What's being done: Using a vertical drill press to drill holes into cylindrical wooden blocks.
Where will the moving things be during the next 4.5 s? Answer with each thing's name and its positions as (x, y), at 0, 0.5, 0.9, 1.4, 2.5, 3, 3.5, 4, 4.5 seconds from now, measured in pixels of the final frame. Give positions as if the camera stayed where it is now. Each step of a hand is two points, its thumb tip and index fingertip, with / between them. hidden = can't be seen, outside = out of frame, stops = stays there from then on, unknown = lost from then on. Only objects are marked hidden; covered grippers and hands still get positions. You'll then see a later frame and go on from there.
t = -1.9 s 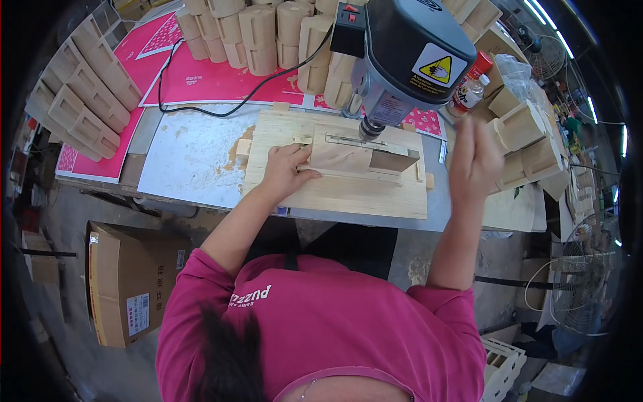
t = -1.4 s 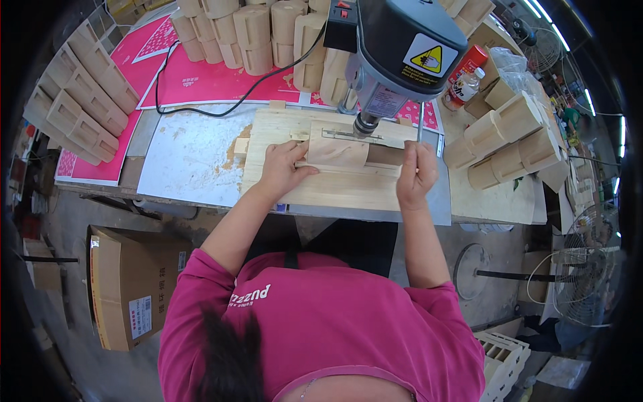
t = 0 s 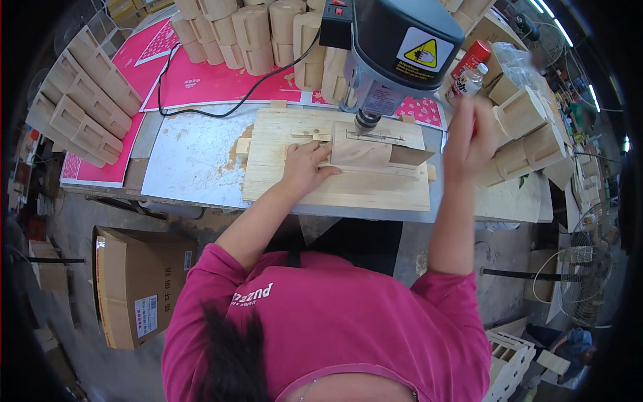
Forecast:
slotted wooden cylinder: (361, 147) (362, 147) (260, 168) (144, 167) (50, 101) stops
slotted wooden cylinder: (218, 7) (218, 7) (218, 7) (218, 7) (218, 7) (218, 7) outside (253, 69) (295, 178)
wooden jig with metal guide: (408, 158) (410, 157) (383, 209) (371, 203) (372, 212) (372, 219) (366, 218) (356, 225) (385, 192)
left hand: (337, 174)/(335, 146) (349, 171)/(338, 148) (243, 183)/(236, 162) (112, 182)/(140, 166) unknown
right hand: (457, 104)/(454, 105) (417, 123)/(418, 113) (402, 199)/(402, 194) (381, 184)/(379, 184) (380, 193)/(381, 193) (378, 199)/(380, 197) (371, 202)/(372, 198) (366, 210)/(365, 203) (399, 193)/(401, 180)

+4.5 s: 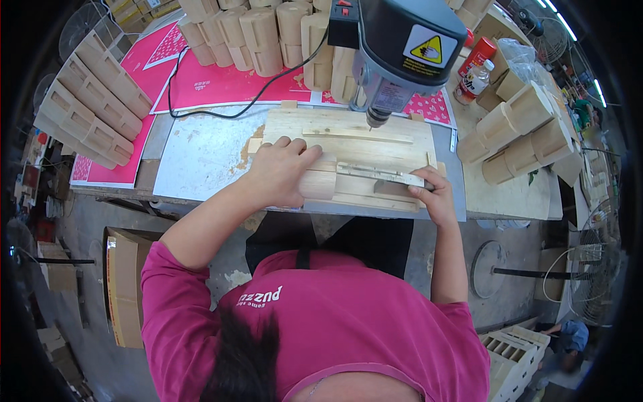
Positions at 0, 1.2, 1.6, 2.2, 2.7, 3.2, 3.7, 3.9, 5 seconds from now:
slotted wooden cylinder: (306, 176) (366, 165) (350, 143) (351, 145) (348, 146) (351, 147) (375, 148) (368, 146) (377, 149)
wooden jig with metal guide: (395, 189) (415, 173) (400, 151) (400, 153) (398, 152) (398, 154) (421, 158) (414, 154) (423, 158)
drill press lever with red knob: hidden hidden hidden hidden (471, 50) (431, 130) (475, 36) (472, 44) (490, 43)
left hand: (294, 193)/(313, 153) (340, 193)/(333, 152) (325, 171)/(321, 143) (324, 171)/(321, 146) (321, 171)/(319, 149) (323, 171)/(324, 147) (346, 170)/(347, 145) (341, 172)/(341, 147) (351, 172)/(348, 151)
right hand: (409, 190)/(410, 177) (419, 174)/(433, 165) (404, 153)/(418, 144) (429, 144)/(437, 124) (464, 48)/(465, 51) (416, 143)/(418, 135) (455, 12)/(457, 12) (466, 49)/(466, 59) (464, 27)/(455, 28)

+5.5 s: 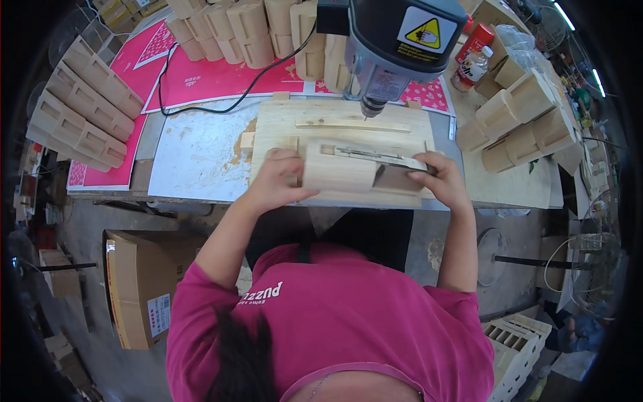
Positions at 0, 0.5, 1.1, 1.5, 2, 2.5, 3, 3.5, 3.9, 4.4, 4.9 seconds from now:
slotted wooden cylinder: (340, 168) (262, 190) (339, 180) (357, 142) (349, 139) (345, 140) (347, 139) (370, 138) (370, 138) (369, 138) (377, 139)
wooden jig with metal guide: (398, 180) (399, 223) (392, 190) (404, 153) (399, 145) (397, 145) (396, 144) (419, 145) (419, 147) (418, 146) (423, 147)
drill press lever with red knob: hidden hidden hidden hidden hidden (486, 61) (432, 120) (475, 19) (446, 111) (472, 95) hidden
left hand: (311, 190)/(302, 174) (233, 177)/(235, 194) (318, 171)/(315, 169) (336, 175)/(327, 140) (325, 166)/(320, 138) (322, 168)/(316, 142) (324, 165)/(320, 139) (345, 163)/(341, 137) (344, 163)/(341, 137) (343, 164)/(339, 138) (357, 159)/(343, 144)
right hand: (411, 176)/(413, 163) (416, 211)/(416, 199) (407, 186)/(406, 175) (412, 153)/(419, 139) (417, 122)/(431, 95) (470, 67)/(469, 71) (421, 135)/(418, 128) (460, 7)/(458, 16) (449, 125)/(443, 123) (463, 101)/(460, 99) (447, 106)/(443, 92)

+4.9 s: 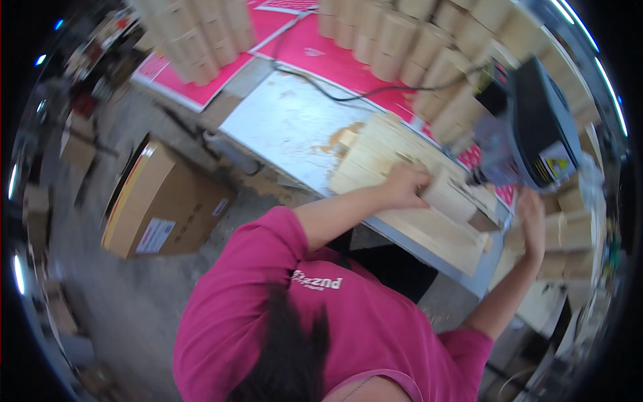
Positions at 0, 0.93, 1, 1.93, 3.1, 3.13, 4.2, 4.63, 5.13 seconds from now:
slotted wooden cylinder: (450, 197) (353, 187) (361, 188) (440, 194) (427, 185) (428, 185) (443, 193) stops
wooden jig with metal guide: (482, 223) (450, 266) (453, 262) (468, 224) (464, 212) (464, 212) (476, 219) (470, 216) (478, 221)
drill press lever with red knob: hidden hidden hidden hidden (528, 208) (522, 208) (560, 181) (503, 205) (571, 144)
left hand: (425, 205)/(421, 186) (341, 154)/(337, 168) (345, 156)/(342, 170) (404, 211)/(417, 174) (396, 194)/(406, 169) (396, 194)/(406, 169) (411, 203)/(421, 179) stops
right hand: (516, 200)/(517, 186) (472, 270)/(474, 259) (477, 269)/(482, 256) (474, 230)/(486, 220) (531, 215)/(528, 205) (523, 216)/(520, 207) (560, 182)/(552, 191) (491, 215)/(492, 207) (568, 132)/(562, 132)

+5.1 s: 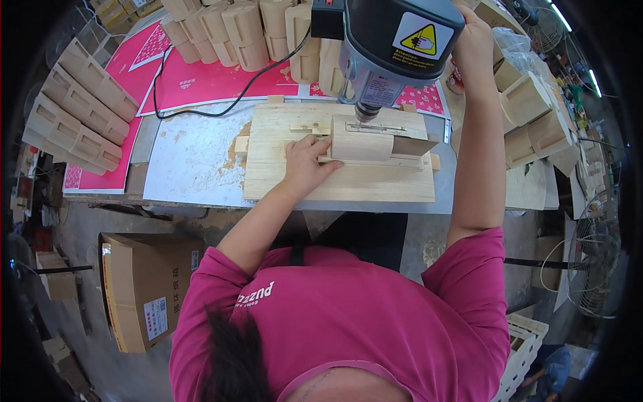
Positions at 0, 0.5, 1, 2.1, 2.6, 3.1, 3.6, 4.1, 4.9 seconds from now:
slotted wooden cylinder: (362, 142) (325, 156) (181, 192) (121, 118) (134, 102) stops
slotted wooden cylinder: hidden hidden hidden (179, 2) (179, 2) (179, 2) outside (162, 57) (293, 182)
wooden jig with metal guide: (411, 148) (379, 164) (369, 197) (366, 201) (369, 211) (367, 211) (364, 214) (361, 210) (380, 180)
left hand: (339, 167)/(332, 141) (304, 182)/(296, 157) (147, 184)/(166, 173) (127, 112)/(114, 109) (141, 100)/(131, 95) (136, 70)/(115, 68) (193, 2)/(165, 5) (155, 50)/(150, 48) (301, 163)/(304, 151)
right hand: (451, 8)/(447, 12) (391, 163)/(394, 150) (382, 176)/(377, 178) (376, 182)/(376, 184) (380, 192)/(379, 191) (377, 192)/(378, 192) (374, 198)/(374, 194) (372, 196)/(371, 192) (400, 175)/(398, 165)

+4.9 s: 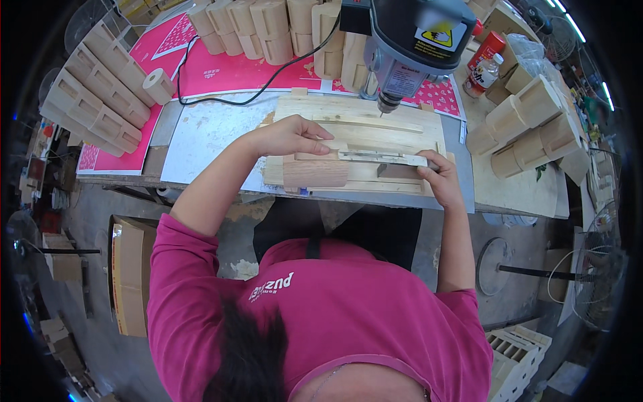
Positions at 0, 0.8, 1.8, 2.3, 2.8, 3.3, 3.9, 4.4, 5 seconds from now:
slotted wooden cylinder: (314, 169) (361, 160) (363, 135) (358, 133) (360, 139) (381, 136) (374, 139) (362, 135) (361, 141)
wooden jig with metal guide: (399, 174) (410, 168) (413, 144) (409, 139) (409, 146) (428, 143) (407, 142) (399, 137) (402, 147)
drill press lever with red knob: hidden hidden (485, 22) (457, 105) (445, 127) (477, 26) (424, 124) (421, 26) (432, 16)
left hand: (325, 151)/(328, 140) (340, 188)/(329, 156) (338, 157)/(336, 133) (334, 155)/(332, 133) (334, 158)/(334, 138) (354, 155)/(353, 135) (350, 157)/(342, 146) (345, 153)/(345, 142) (343, 158)/(343, 145)
right hand: (418, 169)/(417, 160) (422, 167)/(429, 153) (479, 13)/(472, 18) (461, 108)/(458, 108) (447, 123)/(445, 122) (470, 14)/(466, 21) (424, 136)/(428, 126) (454, 29)/(457, 37) (412, 148)/(416, 135)

